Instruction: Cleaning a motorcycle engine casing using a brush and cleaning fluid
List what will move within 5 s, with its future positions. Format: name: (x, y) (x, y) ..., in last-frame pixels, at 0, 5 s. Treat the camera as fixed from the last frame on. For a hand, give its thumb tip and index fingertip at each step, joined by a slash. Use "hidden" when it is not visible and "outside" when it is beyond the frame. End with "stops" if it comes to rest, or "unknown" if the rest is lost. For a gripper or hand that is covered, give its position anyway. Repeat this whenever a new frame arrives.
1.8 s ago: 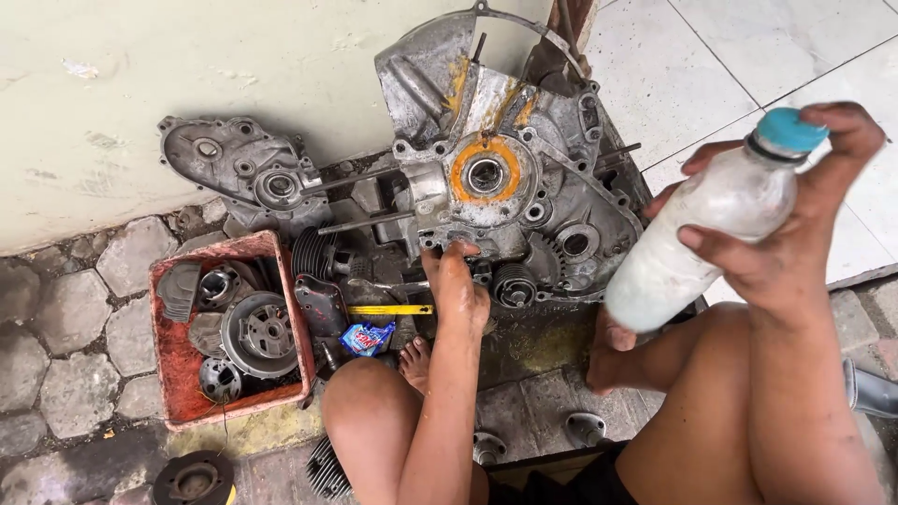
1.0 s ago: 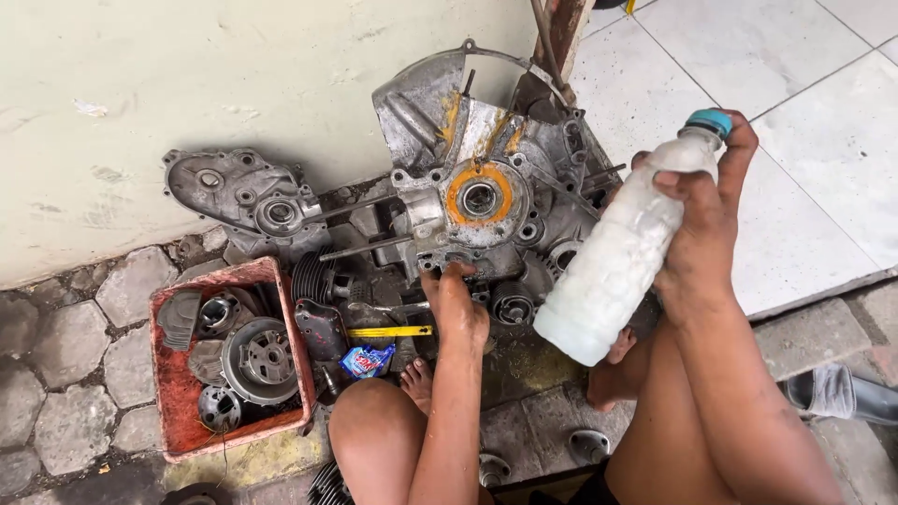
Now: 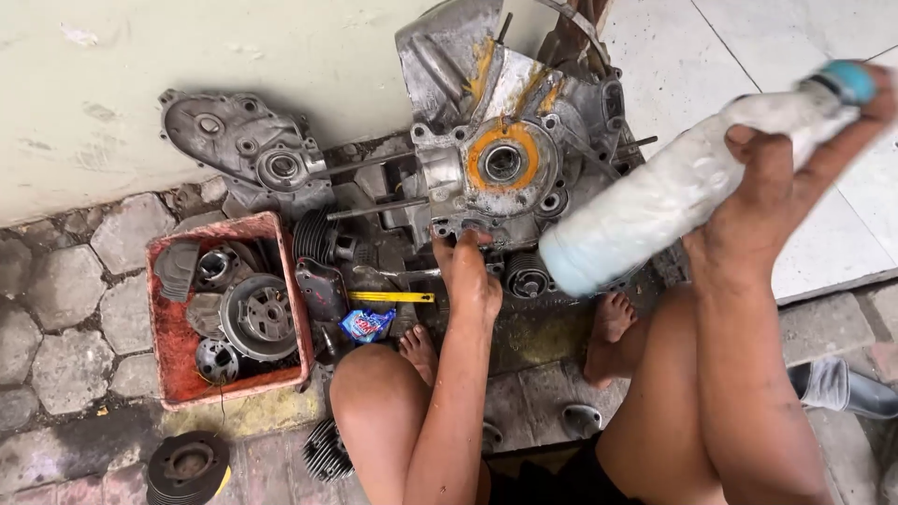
plastic bottle of soapy liquid with blue cap: (688, 187) (618, 433)
right hand: (750, 139)/(878, 76) (594, 453)/(699, 448)

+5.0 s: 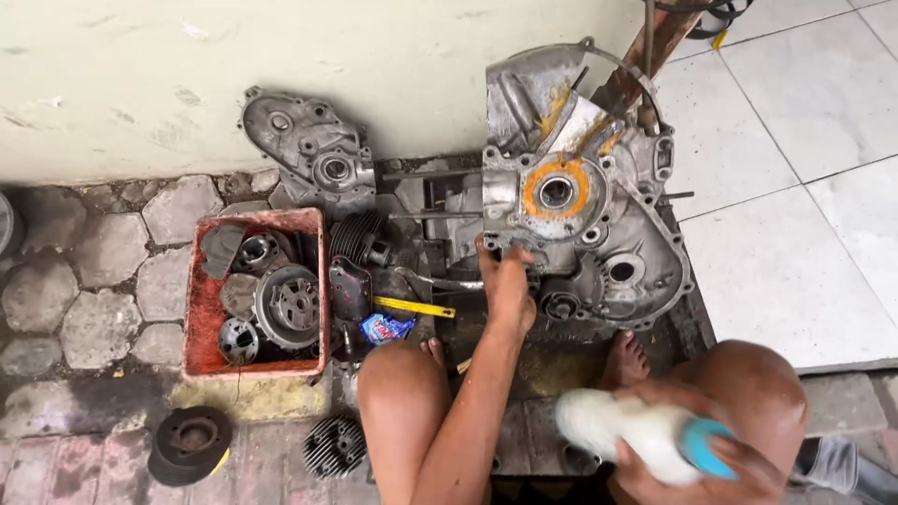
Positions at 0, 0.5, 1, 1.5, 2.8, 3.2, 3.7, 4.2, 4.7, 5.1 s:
plastic bottle of soapy liquid with blue cap: (643, 432) (724, 388) (753, 370) (722, 386) (736, 335) (702, 327) (679, 330) (678, 347) (630, 397) (606, 395)
right hand: (616, 452)/(720, 447) (711, 376)/(865, 363) (848, 332)/outside (895, 319)/(798, 308) (850, 319)/outside (793, 281)/(863, 254) (749, 267)/(820, 240) (720, 265)/(726, 217) (651, 310)/(634, 298) (593, 325)/(587, 267)

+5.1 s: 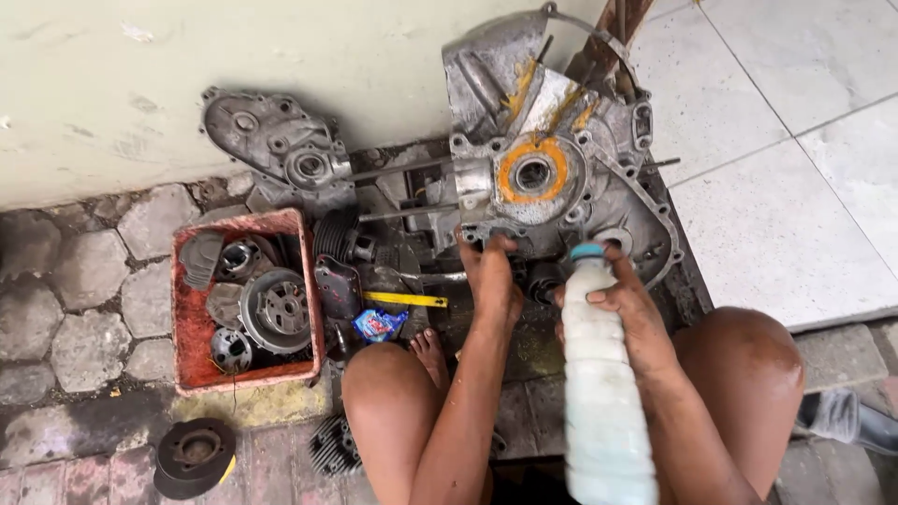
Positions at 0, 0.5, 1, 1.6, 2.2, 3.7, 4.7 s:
plastic bottle of soapy liquid with blue cap: (603, 379) (589, 379) (592, 391) (589, 344) (580, 368) (626, 338) (605, 379)
right hand: (586, 308)/(577, 247) (578, 308)/(579, 243) (570, 324)/(558, 260) (606, 256)/(617, 204) (576, 301)/(582, 228) (657, 302)/(708, 256) (592, 300)/(584, 235)

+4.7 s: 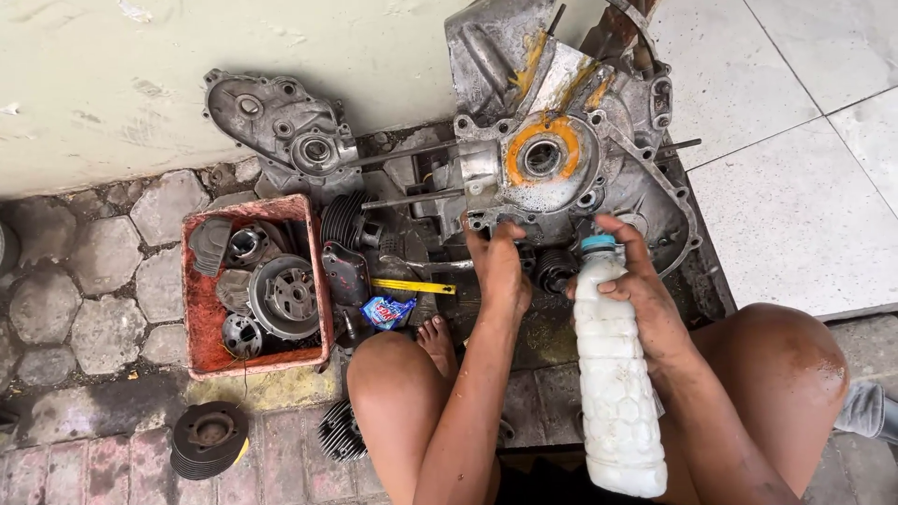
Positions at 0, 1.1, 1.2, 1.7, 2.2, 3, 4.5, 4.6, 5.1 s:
plastic bottle of soapy liquid with blue cap: (615, 370) (590, 334) (593, 331) (584, 335) (609, 330) (644, 295) (682, 362) (689, 371) (661, 321)
left hand: (527, 234)/(462, 220) (525, 225)/(458, 215) (522, 225)/(452, 213) (518, 223)/(453, 213) (507, 239)/(452, 224) (628, 374)/(600, 280) (525, 292)/(536, 283) (536, 289)/(550, 287) (637, 420)/(574, 357)
right hand: (602, 289)/(594, 221) (574, 339)/(597, 273) (574, 334)/(600, 270) (566, 336)/(581, 277) (613, 311)/(673, 255) (729, 221)/(678, 231) outside/(774, 353) outside/(763, 391) (792, 241)/(712, 224)

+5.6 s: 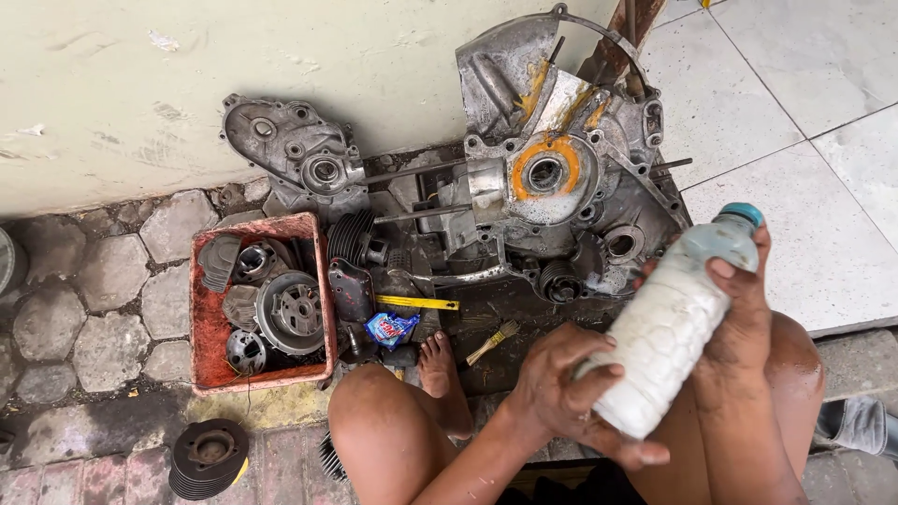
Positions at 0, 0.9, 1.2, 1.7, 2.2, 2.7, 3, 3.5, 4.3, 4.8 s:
plastic bottle of soapy liquid with blue cap: (669, 325) (580, 381) (576, 383) (589, 392) (590, 387) (574, 392) (575, 393) (592, 377) (568, 384) (563, 380)
left hand: (661, 457)/(614, 367) (427, 289)/(486, 262) (426, 286)/(486, 260) (437, 285)/(497, 261) (442, 260)/(491, 249) (448, 258)/(495, 249) (440, 259)/(487, 250) (437, 259)/(483, 247) (446, 237)/(483, 236) (425, 243)/(467, 237)
right hand: (701, 274)/(742, 229) (584, 329)/(597, 259) (585, 324)/(590, 256) (568, 331)/(583, 256) (590, 325)/(598, 254) (572, 329)/(573, 267) (572, 342)/(565, 277) (606, 335)/(623, 256) (558, 316)/(548, 240) (547, 324)/(535, 244)

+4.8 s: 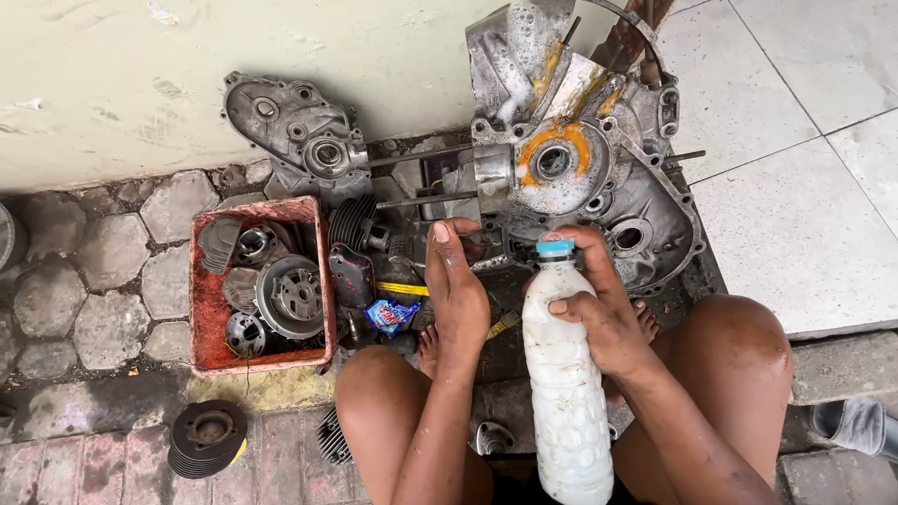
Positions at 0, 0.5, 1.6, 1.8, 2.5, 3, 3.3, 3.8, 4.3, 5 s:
plastic bottle of soapy liquid with blue cap: (565, 376) (595, 374) (553, 369) (596, 329) (634, 288) (644, 302) (631, 309) (684, 340) (668, 358) (667, 402)
left hand: (430, 232)/(472, 227) (441, 228)/(480, 226) (444, 226)/(476, 221) (444, 234)/(476, 226) (614, 358)/(590, 255) (645, 372)/(611, 293) (645, 380)/(622, 309) (644, 393)/(645, 329) (522, 252)/(516, 251) (518, 241)/(512, 248)
right hand: (551, 318)/(542, 236) (589, 296)/(570, 229) (560, 313)/(570, 234) (613, 278)/(646, 203) (675, 287)/(657, 228) (641, 272)/(662, 231) (617, 302)/(696, 217) (706, 300)/(784, 249) (684, 312)/(731, 259) (652, 337)/(649, 276)

